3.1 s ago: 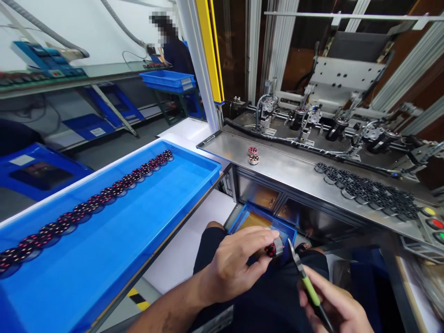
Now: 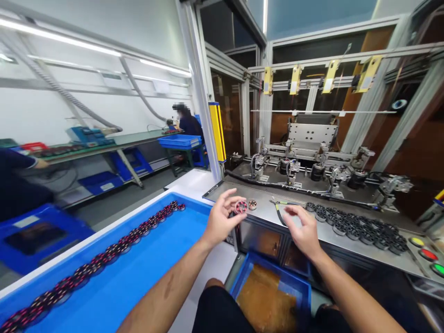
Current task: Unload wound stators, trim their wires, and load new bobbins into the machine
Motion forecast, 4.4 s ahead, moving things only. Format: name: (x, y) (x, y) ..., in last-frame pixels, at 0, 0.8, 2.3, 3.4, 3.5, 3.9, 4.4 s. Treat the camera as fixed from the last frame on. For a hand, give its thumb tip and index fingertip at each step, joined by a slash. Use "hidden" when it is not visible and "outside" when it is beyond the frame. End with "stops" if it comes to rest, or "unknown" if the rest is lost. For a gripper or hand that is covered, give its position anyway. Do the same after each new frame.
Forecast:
red-wound stator: (241, 207) (282, 292) (287, 299) (285, 303) (285, 304) (278, 296) (279, 299)
left hand: (246, 213)/(236, 191) (287, 308)/(271, 260) (289, 319)/(289, 284) (291, 312)/(292, 282) (291, 313)/(291, 281) (286, 310)/(282, 276) (285, 317)/(282, 278)
right hand: (283, 214)/(283, 211) outside/(280, 329) (303, 298)/(306, 314) (298, 291)/(298, 296) (303, 283)/(299, 294) (296, 297)/(296, 311) (300, 302)/(298, 307)

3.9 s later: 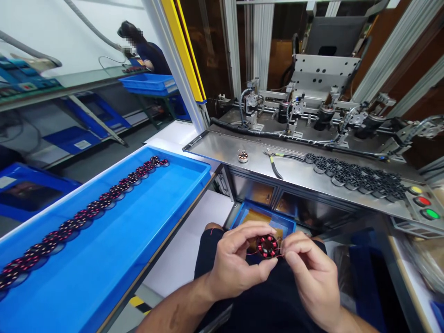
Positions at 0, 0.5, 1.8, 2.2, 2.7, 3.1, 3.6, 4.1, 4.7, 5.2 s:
red-wound stator: (268, 247) (269, 251) (280, 259) (282, 260) (282, 252) (277, 249) (277, 247) (281, 260) (281, 251) (283, 265)
left hand: (276, 262)/(274, 234) (275, 270)/(274, 236) (291, 289)/(290, 250) (295, 278)/(286, 249) (269, 261)/(281, 246) (258, 269)/(255, 264) (274, 273)/(271, 244) (273, 257)/(287, 261) (278, 263)/(283, 248) (265, 252)/(287, 263)
right hand: (288, 252)/(287, 264) (293, 256)/(291, 263) (298, 271)/(292, 274) (307, 266)/(299, 270) (302, 257)/(296, 263) (298, 245)/(294, 259) (298, 254)/(291, 262) (303, 264)/(294, 268) (300, 259)/(292, 259) unknown

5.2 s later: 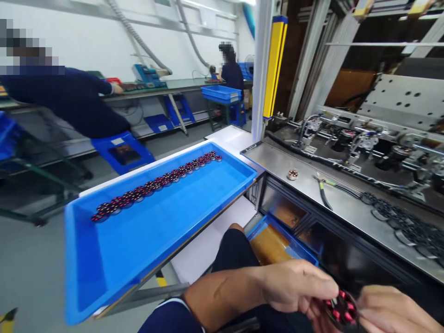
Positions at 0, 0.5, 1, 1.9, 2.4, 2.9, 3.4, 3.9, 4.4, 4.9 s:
red-wound stator: (341, 309) (334, 302) (342, 300) (344, 270) (336, 268) (347, 294) (351, 288) (350, 293) (353, 310) (331, 293)
left hand: (325, 284)/(339, 307) (323, 265)/(346, 311) (328, 252)/(359, 306) (345, 293)/(337, 264) (331, 285)/(345, 257) (334, 299)/(379, 285) (356, 311)/(358, 280) (354, 321)/(356, 281) (341, 321)/(385, 311) (322, 303)/(351, 291)

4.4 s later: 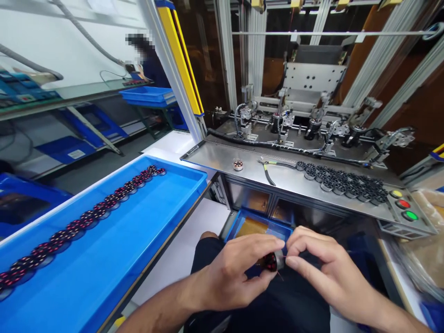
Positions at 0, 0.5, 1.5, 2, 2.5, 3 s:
green-handled wire cutters: (271, 166) (271, 166) (277, 164) (282, 272) (279, 269) (281, 272)
red-wound stator: (275, 261) (258, 256) (219, 231) (249, 228) (249, 232) (249, 235)
left hand: (271, 273)/(288, 250) (257, 267)/(269, 247) (218, 229)/(221, 222) (254, 239)/(251, 217) (256, 243)/(253, 222) (248, 241)/(249, 226)
right hand: (290, 260)/(296, 270) (270, 270)/(266, 272) (275, 167)/(272, 165) (276, 284)/(272, 253) (277, 278)/(267, 250) (283, 283)/(270, 253)

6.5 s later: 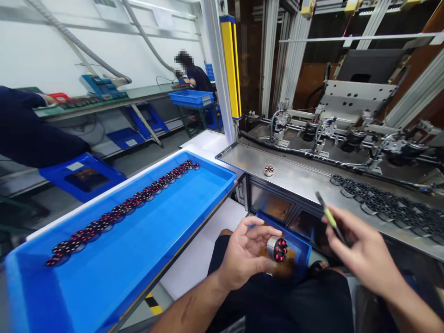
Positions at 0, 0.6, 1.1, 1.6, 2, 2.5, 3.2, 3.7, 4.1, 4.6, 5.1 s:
green-handled wire cutters: (333, 222) (304, 176) (303, 175) (303, 175) (302, 175) (305, 177) stops
red-wound stator: (277, 249) (267, 245) (191, 186) (188, 169) stops
copper-wound stator: (268, 171) (268, 171) (268, 171) (268, 171) (268, 171) (267, 166) (298, 272) (292, 254) (295, 268) (296, 257) (299, 264)
left hand: (276, 271)/(261, 226) (267, 265)/(255, 223) (197, 185)/(193, 179) (191, 164)/(187, 162) (231, 157)/(229, 153) (275, 169)/(275, 158) (305, 293)/(292, 236) (299, 270)/(289, 225) (300, 292)/(299, 238) (308, 284)/(307, 247) (309, 286)/(308, 252)
right hand: (327, 232)/(321, 206) (301, 180)/(304, 174) (301, 179)/(305, 174) (301, 180)/(305, 174) (300, 179)/(303, 173) (314, 175)/(325, 163) (349, 323)/(348, 332) (296, 314)/(294, 311) (313, 273)/(317, 296) (303, 279)/(310, 300) (322, 275)/(322, 288)

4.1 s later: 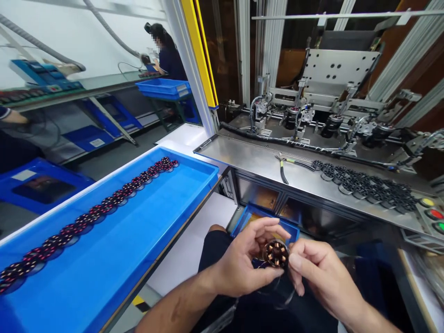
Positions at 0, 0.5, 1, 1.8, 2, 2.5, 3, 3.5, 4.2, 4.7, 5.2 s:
copper-wound stator: (276, 253) (278, 242) (281, 249) (283, 256) (279, 252) (277, 254) (280, 258) (279, 254) (289, 265) (290, 256) (292, 254)
left hand: (281, 275)/(278, 224) (288, 266)/(287, 232) (290, 269)/(287, 236) (289, 266)/(291, 243) (287, 266)/(286, 238) (288, 273)/(286, 240) (288, 282)/(293, 248) (286, 276)/(285, 242) (302, 298)/(294, 251) (302, 303)/(288, 242) (278, 277)/(285, 262)
right hand: (292, 255)/(297, 276) (284, 262)/(291, 280) (301, 256)/(301, 269) (299, 246)/(297, 253) (300, 243)/(297, 250) (299, 260)/(300, 266) (305, 266)/(302, 263) (299, 280)/(296, 278) (311, 282)/(304, 283) (308, 268)/(304, 271) (311, 255)/(306, 267)

